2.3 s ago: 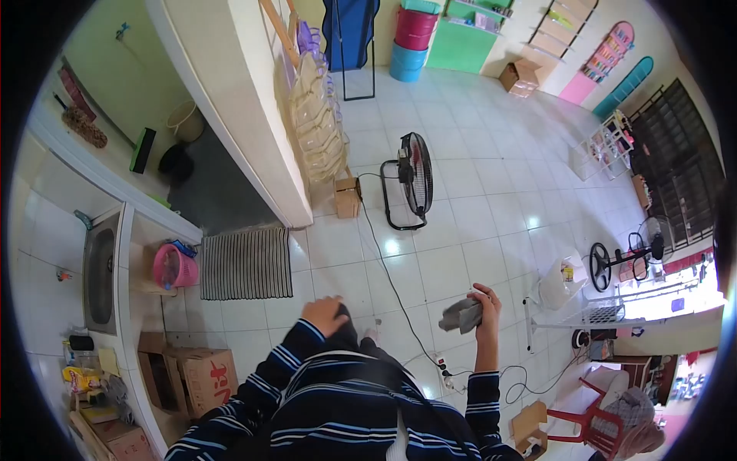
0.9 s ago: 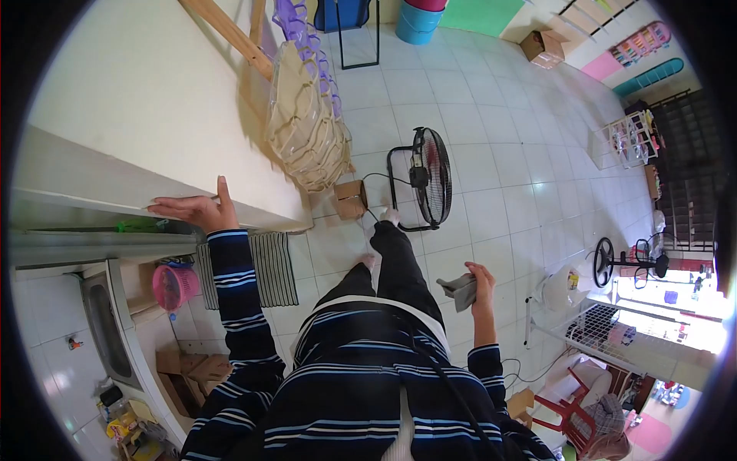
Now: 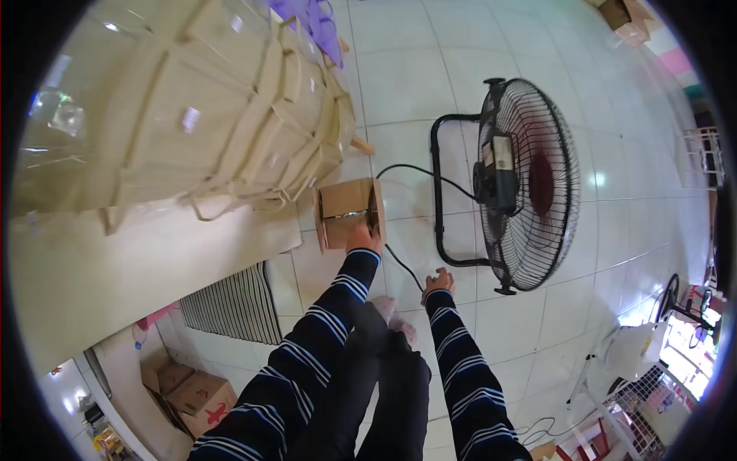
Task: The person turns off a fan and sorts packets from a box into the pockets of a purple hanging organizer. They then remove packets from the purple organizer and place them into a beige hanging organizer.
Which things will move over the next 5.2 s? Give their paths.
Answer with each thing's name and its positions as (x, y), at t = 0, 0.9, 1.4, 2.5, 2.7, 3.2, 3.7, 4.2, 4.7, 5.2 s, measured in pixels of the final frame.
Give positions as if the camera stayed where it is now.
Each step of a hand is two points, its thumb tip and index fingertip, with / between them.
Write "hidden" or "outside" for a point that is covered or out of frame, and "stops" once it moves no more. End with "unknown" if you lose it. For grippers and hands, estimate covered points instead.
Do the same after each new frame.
gray cloth: (427, 293) hidden hidden hidden hidden hidden (488, 362) (492, 323) (495, 244) hidden
black floor fan: (518, 184) (537, 198) (579, 207) (585, 247) (565, 292) (583, 347) (583, 354) (568, 382) (568, 382) hidden
small cardboard box: (349, 213) (349, 213) (349, 213) (349, 213) (349, 213) (349, 213) (349, 213) (341, 210) (366, 195) (391, 170)
left hand: (374, 225)/(368, 224) (489, 216)/(489, 206) (517, 224)/(516, 211) (409, 274)/(407, 252) (412, 271)/(411, 251) (437, 267)/(437, 249) (441, 262)/(438, 239) (321, 228)/(311, 222) (331, 221)/(331, 214) (360, 188)/(359, 193)
right hand: (426, 278)/(436, 270) (452, 244)/(465, 245) (508, 250)/(516, 252) (499, 234)/(505, 233) (491, 307)/(494, 298) (499, 362)/(507, 365) (509, 368)/(508, 367) (488, 339)/(489, 337) (507, 220)/(509, 212) (423, 137)/(429, 133)

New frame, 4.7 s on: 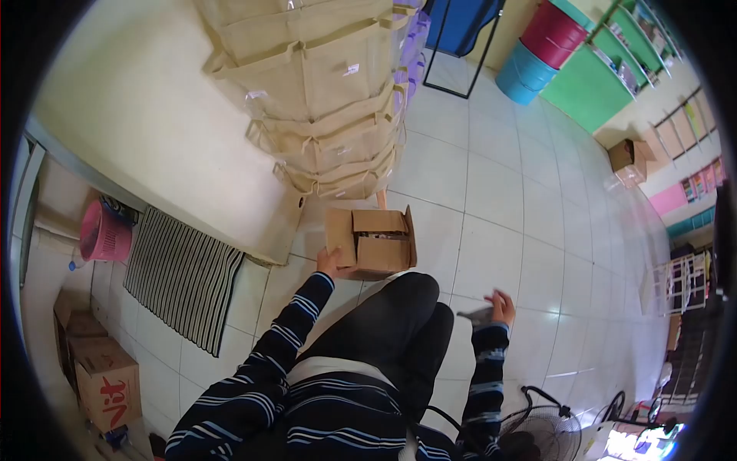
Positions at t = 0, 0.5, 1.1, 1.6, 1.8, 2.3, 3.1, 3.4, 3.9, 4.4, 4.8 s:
gray cloth: (477, 315) hidden hidden hidden hidden hidden (510, 115) (520, 61) (521, 43) hidden hidden
small cardboard box: (373, 241) (401, 230) (469, 175) (472, 173) (471, 178) (460, 167) (472, 162) stops
pale green foil packet: hidden hidden hidden (469, 178) (469, 178) (460, 167) (486, 99) (492, 50) (497, 25) outside outside
left hand: (339, 246)/(339, 242) (376, 229)/(369, 236) (468, 186)/(467, 167) (465, 175)/(456, 175) (462, 189)/(454, 178) (442, 156)/(445, 146) (470, 90)/(475, 95) (496, 46)/(488, 47) (510, 18)/(498, 8) outside outside
right hand: (493, 295)/(496, 289) (442, 209)/(446, 210) (482, 182)/(478, 177) (489, 163)/(481, 152) (486, 166)/(480, 158) (471, 181)/(464, 173) (497, 100)/(495, 106) (505, 44)/(498, 47) (504, 27)/(499, 22) outside outside

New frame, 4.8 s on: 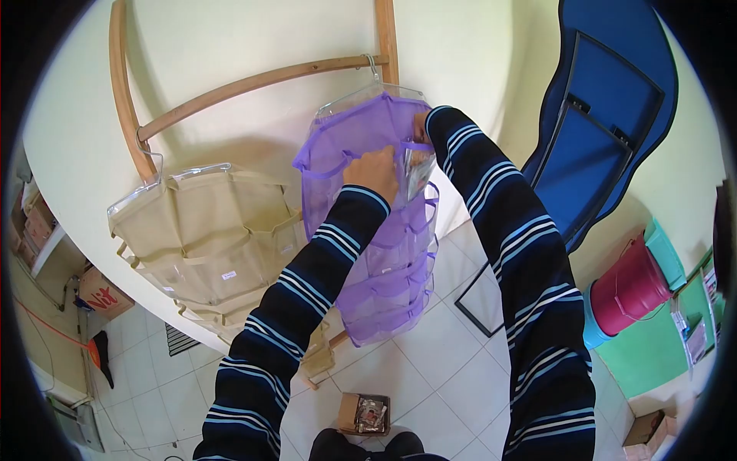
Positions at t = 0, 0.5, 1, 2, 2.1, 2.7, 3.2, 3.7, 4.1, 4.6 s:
gray cloth: hidden hidden (454, 149) (419, 337) (453, 364) (507, 249) (463, 120) (447, 140) (449, 151) (423, 280)
orange foil packet: hidden (408, 157) (421, 130) (406, 310) (448, 343) (500, 217) (437, 96) (440, 137) (451, 145) (451, 145)
left hand: (391, 166)/(387, 158) (388, 169)/(383, 162) (379, 166)/(374, 159) (364, 420)/(349, 403) (371, 424)/(344, 405) (417, 391)/(392, 377) (437, 276)/(425, 257) (413, 161)/(411, 153) (409, 162)/(405, 155) (418, 288)/(420, 280)
right hand: (429, 144)/(421, 143) (422, 149)/(414, 153) (433, 116)/(431, 113) (415, 315)/(420, 308) (453, 346)/(460, 345) (502, 225)/(505, 226) (443, 101)/(441, 95) (423, 133)/(416, 132) (427, 148)/(420, 147) (455, 242)/(446, 243)

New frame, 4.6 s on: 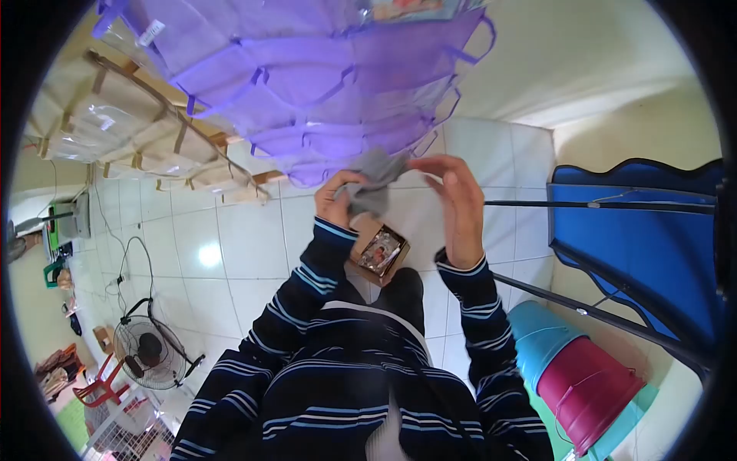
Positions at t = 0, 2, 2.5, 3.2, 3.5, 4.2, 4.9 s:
pale green foil packets: hidden hidden (381, 250) hidden outside outside outside

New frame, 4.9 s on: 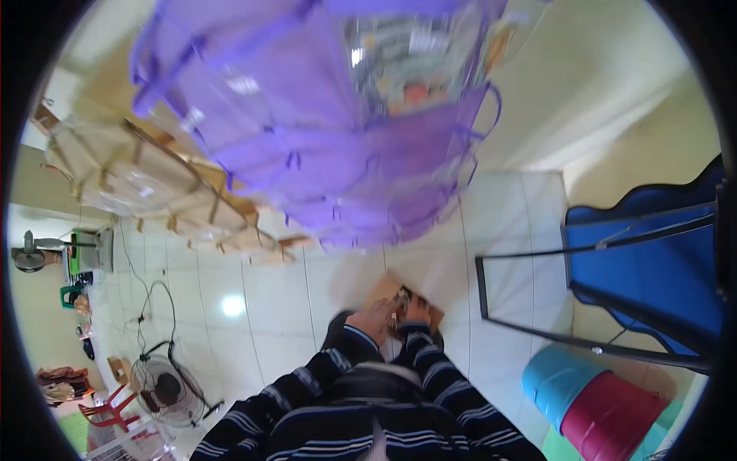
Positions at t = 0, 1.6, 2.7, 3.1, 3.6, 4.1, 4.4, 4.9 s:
gray cloth: hidden (372, 271) (380, 308) (382, 320) (398, 298) (392, 311) (397, 287) (411, 274)
bunch of orange foil packets: hidden (390, 331) (396, 311) (428, 293) (437, 266) (440, 275) (414, 233) (440, 239)
left hand: (381, 325)/(389, 302) (393, 281)/(401, 248) (376, 335)/(371, 309) (408, 293)/(415, 293) (407, 248)/(407, 247) (416, 261)/(418, 267) (390, 233)/(401, 233) (409, 269)/(420, 254)
right hand: (397, 309)/(416, 290) (500, 69)/(491, 24) (396, 320)/(402, 311) (435, 302)/(447, 290) (461, 276)/(473, 251) (445, 261)/(456, 232) (404, 304)/(414, 285) (436, 269)/(436, 268)

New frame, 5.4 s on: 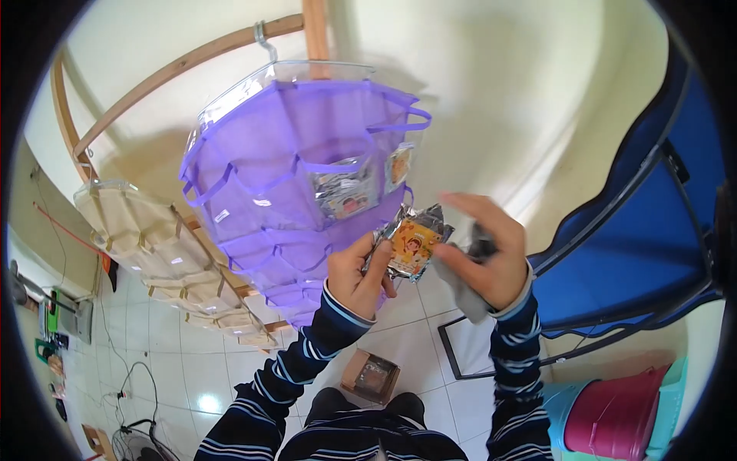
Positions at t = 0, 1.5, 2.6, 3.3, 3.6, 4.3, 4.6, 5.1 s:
gray cloth: (466, 279) (430, 292) (412, 114) (408, 153) (413, 152) (426, 150) (394, 368) hidden
bunch of orange foil packets: (411, 243) (388, 237) (377, 92) (380, 147) (382, 179) (383, 180) hidden hidden
left hand: (386, 245)/(394, 251) (351, 232)/(353, 223) (408, 166)/(403, 139) (401, 183)/(409, 163) (376, 273)/(383, 253) (349, 335)/(353, 323) (367, 395)/(368, 389) (356, 386)/(338, 365)
right hand: (471, 231)/(467, 203) (414, 260)/(415, 257) (390, 94)/(391, 82) (393, 140)/(382, 130) (391, 158)/(382, 145) (385, 120)/(377, 113) (385, 357)/(383, 352) (375, 383)/(381, 371)

